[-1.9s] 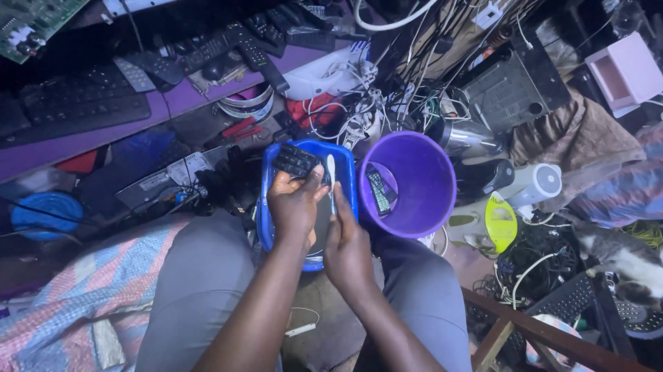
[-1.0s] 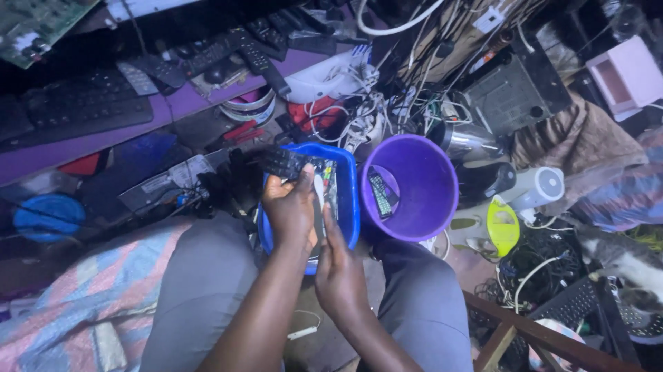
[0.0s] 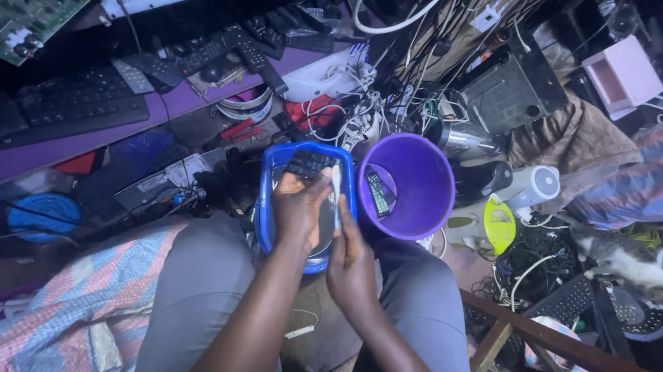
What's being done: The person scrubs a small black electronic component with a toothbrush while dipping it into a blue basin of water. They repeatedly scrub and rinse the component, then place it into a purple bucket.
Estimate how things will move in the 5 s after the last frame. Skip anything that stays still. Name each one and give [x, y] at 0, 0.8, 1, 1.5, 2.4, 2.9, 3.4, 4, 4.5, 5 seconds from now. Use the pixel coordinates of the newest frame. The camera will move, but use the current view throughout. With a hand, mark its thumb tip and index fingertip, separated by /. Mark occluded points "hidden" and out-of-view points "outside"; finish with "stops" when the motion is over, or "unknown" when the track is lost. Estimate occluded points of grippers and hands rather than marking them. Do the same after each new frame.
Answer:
black rubber remote keypad: [311, 165] [316, 167] [303, 166] [304, 170] [298, 168] [297, 163] [311, 168] [304, 169] stops
white and blue toothbrush: [337, 196] [344, 178] [342, 185] [337, 195] [321, 215] [346, 205] [339, 184] [335, 188] [335, 215] [333, 197]
left hand: [328, 173]/[317, 170] [339, 178]/[326, 168] [330, 172]/[315, 161] [325, 177]/[310, 168] [314, 167]/[305, 163] [315, 162]/[306, 158] [332, 178]/[317, 168] [326, 181]/[312, 174] [315, 169]/[304, 174] [324, 178]/[310, 165]
right hand: [338, 232]/[343, 198] [347, 210]/[345, 176] [345, 219]/[345, 184] [339, 234]/[340, 197] [324, 257]/[327, 217] [346, 242]/[352, 207] [339, 216]/[343, 179] [338, 223]/[342, 187] [339, 252]/[341, 216] [335, 235]/[339, 198]

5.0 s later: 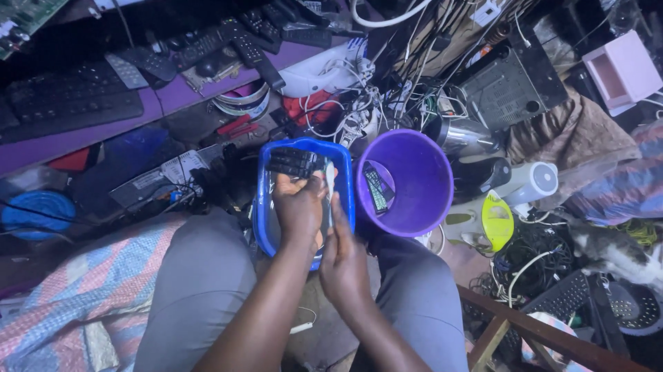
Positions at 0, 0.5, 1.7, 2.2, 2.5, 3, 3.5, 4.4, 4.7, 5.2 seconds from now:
black rubber remote keypad: [297, 163] [301, 164] [332, 169] [342, 184] [346, 188] [350, 180] [340, 180] [329, 168] [332, 178] [344, 179]
white and blue toothbrush: [330, 194] [329, 199] [344, 201] [350, 189] [355, 183] [369, 197] [349, 189] [365, 202] [353, 184] [356, 183]
left hand: [321, 175]/[308, 161] [321, 172]/[309, 174] [339, 189]/[344, 196] [348, 185]/[347, 173] [347, 190]/[343, 177] [348, 181]/[347, 192] [332, 184]/[329, 190] [339, 171]/[335, 161] [343, 178]/[340, 181] [351, 181]/[352, 188]
right hand: [333, 232]/[337, 195] [333, 239]/[334, 203] [348, 239]/[345, 199] [357, 222]/[353, 183] [359, 219]/[355, 181] [377, 238]/[375, 199] [359, 229]/[354, 192] [371, 238]/[369, 203] [359, 220]/[358, 182] [357, 223]/[357, 185]

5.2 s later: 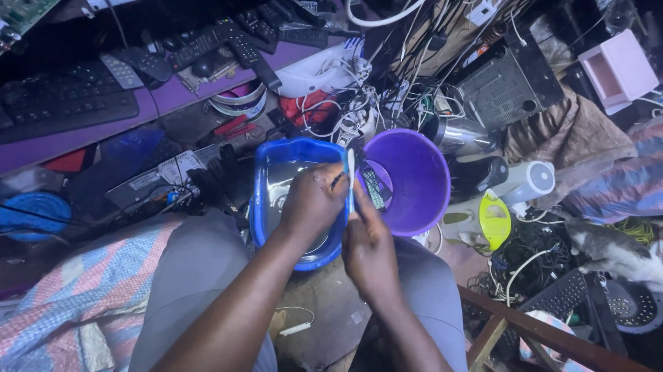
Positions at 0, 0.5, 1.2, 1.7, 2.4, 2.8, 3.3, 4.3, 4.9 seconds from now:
black rubber remote keypad: [340, 178] [336, 172] [337, 172] [311, 173] [321, 209] [349, 184] [346, 173] [336, 156] [334, 152]
white and blue toothbrush: [351, 181] [351, 183] [353, 176] [357, 166] [356, 171] [380, 186] [373, 201] [362, 188] [371, 190]
left hand: [347, 179]/[348, 187] [344, 171]/[346, 182] [345, 168]/[352, 157] [314, 168]/[314, 166] [325, 210]/[322, 208] [350, 191]/[356, 190] [357, 182]/[348, 162] [336, 169]/[338, 159] [334, 165]/[334, 150]
right hand: [353, 221]/[353, 184] [353, 223]/[357, 175] [356, 209]/[357, 173] [349, 197]/[342, 165] [361, 182]/[349, 181] [387, 216]/[376, 207] [382, 223]/[379, 216] [370, 207]/[365, 204] [373, 211]/[370, 207]

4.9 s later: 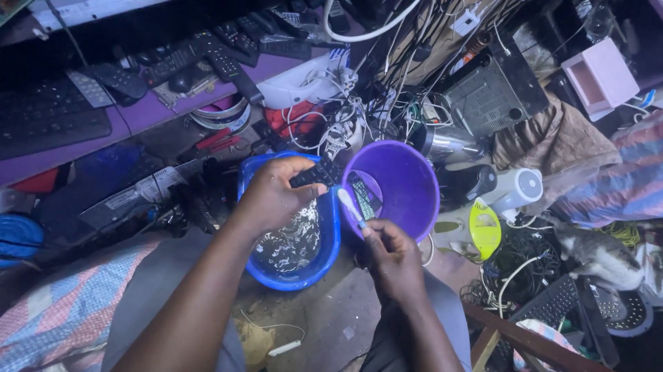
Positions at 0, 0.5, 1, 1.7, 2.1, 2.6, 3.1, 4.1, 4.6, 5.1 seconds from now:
black rubber remote keypad: [316, 176] [316, 175] [316, 173] [310, 172] [322, 191] [319, 182] [325, 183] [324, 192] [323, 191] [314, 179]
white and blue toothbrush: [355, 214] [346, 210] [347, 209] [357, 207] [339, 191] [340, 189] [343, 187] [345, 195] [338, 194] [343, 192]
left hand: [316, 190]/[316, 173] [313, 192]/[316, 182] [312, 197]/[317, 185] [313, 185]/[318, 180] [331, 193]/[333, 196] [324, 188]/[329, 184] [329, 195]/[335, 196] [335, 196]/[337, 203] [332, 193]/[334, 198] [323, 188]/[327, 197]
right hand: [358, 237]/[355, 232] [354, 230]/[350, 228] [355, 225]/[350, 224] [361, 229]/[356, 225] [344, 213]/[339, 210] [345, 208]/[341, 206] [348, 208]/[342, 205] [347, 217]/[343, 213] [344, 211]/[340, 210] [348, 212]/[345, 207]

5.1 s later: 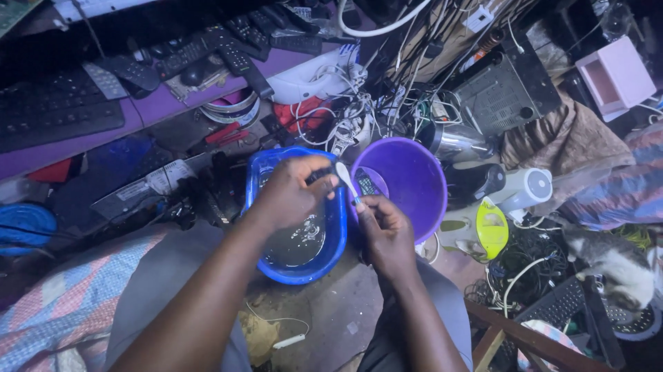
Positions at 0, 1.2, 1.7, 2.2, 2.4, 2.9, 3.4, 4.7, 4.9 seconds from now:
black rubber remote keypad: [322, 176] [333, 185] [332, 183] [334, 187] [336, 184] [349, 198] [341, 172] [317, 164] [324, 166]
white and blue toothbrush: [351, 189] [354, 184] [352, 183] [351, 187] [361, 183] [380, 166] [363, 168] [322, 212] [333, 177]
left hand: [331, 185]/[335, 194] [339, 190]/[347, 198] [335, 185]/[342, 179] [339, 190]/[348, 186] [340, 187]/[348, 186] [342, 190]/[351, 189] [338, 166]/[340, 166] [306, 128]/[313, 163] [326, 141]/[335, 168]
right hand: [355, 209]/[352, 204] [359, 203]/[352, 202] [353, 206]/[345, 206] [351, 209]/[340, 211] [361, 203]/[349, 206] [362, 185]/[360, 188] [359, 203]/[363, 186] [326, 245]/[324, 213] [336, 207]/[335, 174]

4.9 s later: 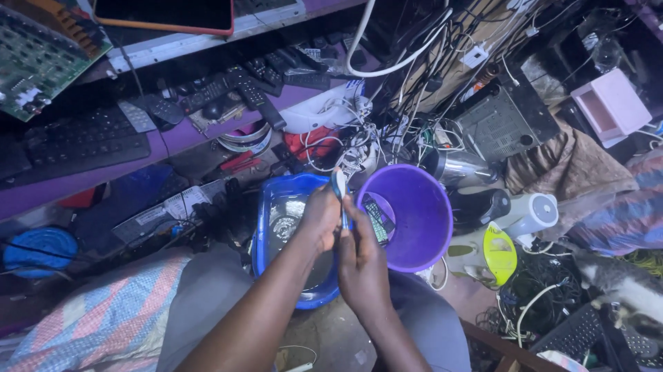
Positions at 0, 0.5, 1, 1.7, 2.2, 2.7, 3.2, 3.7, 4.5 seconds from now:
black rubber remote keypad: [335, 191] [332, 191] [333, 201] [327, 196] [325, 194] [317, 198] [333, 210] [332, 201] [337, 205]
white and blue toothbrush: [344, 203] [342, 204] [339, 205] [331, 236] [328, 230] [339, 240] [341, 214] [337, 223] [348, 198]
left hand: [337, 169]/[345, 194] [329, 162]/[335, 190] [339, 167]/[340, 192] [327, 157]/[327, 186] [329, 156]/[326, 187] [300, 139]/[337, 168] [312, 145]/[369, 174] [318, 148]/[367, 163] [326, 152]/[381, 170]
right hand: [347, 231]/[346, 200] [346, 232]/[343, 201] [343, 234]/[341, 203] [335, 271]/[333, 237] [332, 266]/[331, 231] [343, 275]/[342, 240] [348, 242]/[344, 211] [341, 255]/[340, 223] [354, 227]/[352, 196]

